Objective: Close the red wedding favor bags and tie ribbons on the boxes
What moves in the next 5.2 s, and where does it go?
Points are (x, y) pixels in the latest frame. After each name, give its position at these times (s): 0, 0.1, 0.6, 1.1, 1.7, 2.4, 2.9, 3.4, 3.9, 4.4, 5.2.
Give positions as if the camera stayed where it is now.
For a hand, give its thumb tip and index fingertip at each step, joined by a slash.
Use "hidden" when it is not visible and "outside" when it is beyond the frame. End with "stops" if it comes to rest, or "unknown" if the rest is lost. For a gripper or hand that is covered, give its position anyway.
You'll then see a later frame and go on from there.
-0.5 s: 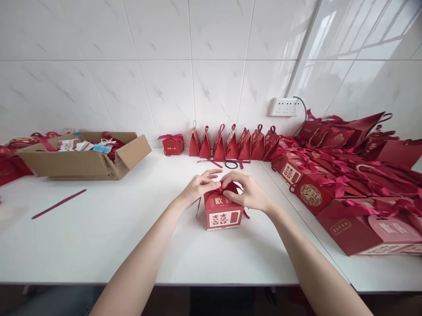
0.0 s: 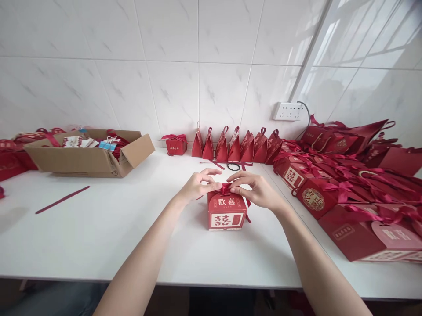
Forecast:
red favor box with double-happiness label and ribbon bow: (226, 209) (226, 209) (226, 209) (227, 212) (242, 284) (243, 293) (243, 294) (244, 299) stops
left hand: (224, 185)/(218, 192) (223, 186)/(214, 194) (219, 193)/(210, 200) (222, 208)/(214, 198) (237, 292)/(203, 250) (226, 306)/outside (223, 313)/outside (221, 299)/outside (226, 304)/outside (218, 294)/(218, 313) (214, 289)/(212, 310)
right hand: (231, 188)/(228, 193) (232, 190)/(229, 193) (239, 194)/(236, 196) (234, 220)/(240, 198) (279, 315)/(286, 274) (267, 312)/outside (274, 307)/outside (275, 301)/outside (275, 299)/outside (279, 297)/outside (285, 286)/(287, 310)

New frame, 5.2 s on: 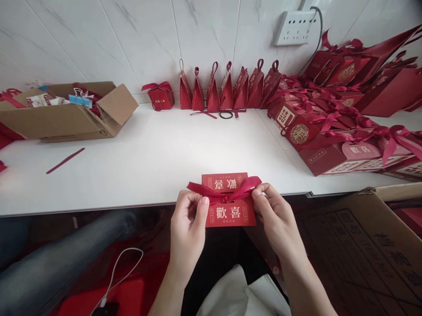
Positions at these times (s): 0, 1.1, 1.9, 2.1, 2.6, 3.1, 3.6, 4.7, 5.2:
red favor box with double-happiness label and ribbon bow: (227, 199) (227, 199) (232, 203) (233, 218) (230, 201) (230, 197) (234, 194) (231, 195) (231, 201)
left hand: (204, 197)/(203, 208) (206, 195)/(205, 207) (204, 195)/(204, 209) (208, 194)/(209, 209) (214, 198)/(209, 191) (217, 196)/(208, 164) (216, 193)/(235, 174) (210, 195)/(202, 215) (221, 205)/(205, 225)
right hand: (256, 188)/(256, 202) (236, 200)/(229, 193) (261, 189)/(264, 189) (253, 187)/(258, 199) (264, 178)/(259, 176) (258, 175)/(257, 178) (232, 150)/(232, 144) (251, 179)/(259, 199) (249, 182)/(257, 200)

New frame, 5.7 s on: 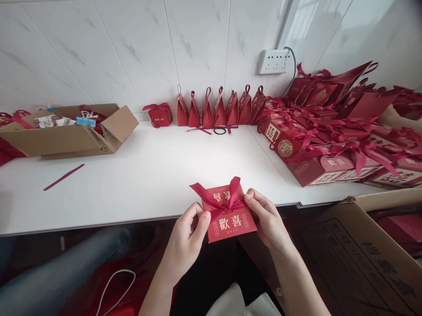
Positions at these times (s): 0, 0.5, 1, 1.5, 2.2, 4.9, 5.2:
red favor box with double-happiness label and ribbon bow: (228, 212) (225, 206) (244, 189) (245, 192) (230, 181) (133, 147) (133, 147)
red petal-top favor box with gold lettering: (160, 115) (160, 115) (160, 115) (160, 115) (160, 115) (171, 122) (203, 130)
left hand: (210, 211)/(202, 228) (206, 201)/(198, 218) (223, 163)/(221, 169) (237, 209)/(241, 159) (225, 205)/(210, 159) (185, 134)/(159, 127) (210, 151)/(191, 135)
right hand: (245, 193)/(252, 210) (247, 190)/(253, 206) (251, 204)/(274, 171) (315, 204)/(299, 199) (258, 177)/(239, 175) (220, 184)/(220, 185) (212, 133)/(217, 123)

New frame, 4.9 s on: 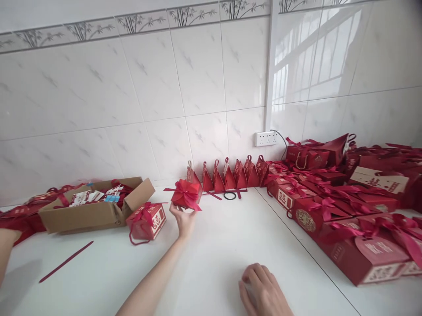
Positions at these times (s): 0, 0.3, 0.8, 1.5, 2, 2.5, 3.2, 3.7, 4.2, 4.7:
red petal-top favor box with gold lettering: (187, 195) (216, 207) (218, 219) (219, 219) (219, 217) (217, 219) stops
left hand: (198, 205)/(176, 199) (225, 227)/(205, 209) (211, 215)/(204, 210) (212, 216)/(206, 219) (209, 212)/(203, 217) (205, 212)/(199, 216) (212, 220)/(202, 205) (206, 225)/(203, 204) (213, 233)/(202, 202) (215, 232)/(201, 203)
right hand: (241, 277)/(242, 278) (226, 211)/(229, 196) (223, 213)/(227, 210) (231, 209)/(230, 214) (231, 207)/(230, 214) (229, 207)/(232, 216) (227, 216)/(232, 216) (229, 217)/(233, 216) (229, 216)/(233, 215) (233, 208)/(232, 210)

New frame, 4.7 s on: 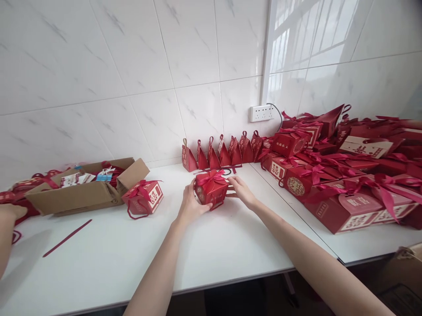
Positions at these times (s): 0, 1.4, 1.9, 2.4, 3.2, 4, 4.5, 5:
red petal-top favor box with gold lettering: (211, 190) (127, 226) (127, 226) (127, 226) (127, 226) (127, 226) (127, 226) hidden
red favor box with round gold emblem and cord handle: (300, 183) (300, 183) (300, 183) (289, 183) (215, 195) (214, 189) (211, 190) (213, 193)
left hand: (210, 203)/(196, 178) (183, 232)/(173, 227) (214, 199)/(214, 206) (214, 198)/(214, 205) (228, 209)/(213, 180) (211, 191)/(203, 176) (203, 186)/(200, 178) (201, 186)/(202, 180)
right hand: (227, 180)/(227, 183) (225, 184)/(227, 189) (262, 170)/(265, 165) (273, 184)/(277, 171) (210, 183)/(213, 182) (219, 184)/(222, 177) (221, 190)/(227, 192) (221, 184)/(229, 189)

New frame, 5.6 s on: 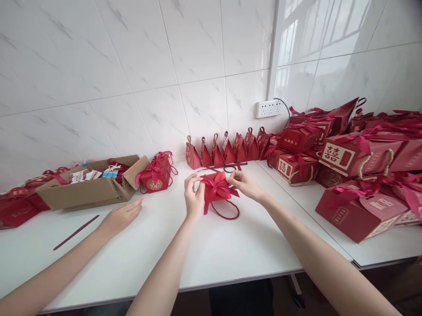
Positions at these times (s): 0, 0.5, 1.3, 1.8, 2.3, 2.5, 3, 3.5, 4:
left hand: (202, 181)/(203, 180) (202, 180)/(202, 187) (206, 180)/(203, 189) (203, 180)/(201, 189) (203, 180)/(201, 189) (203, 180)/(201, 190) (206, 182)/(202, 192) (214, 185)/(200, 176) (216, 186)/(204, 177)
right hand: (224, 177)/(232, 182) (223, 180)/(230, 184) (225, 177)/(232, 183) (224, 178)/(233, 184) (225, 179)/(234, 184) (225, 180)/(233, 185) (226, 178)/(233, 184) (223, 183)/(232, 186) (224, 196)/(234, 197)

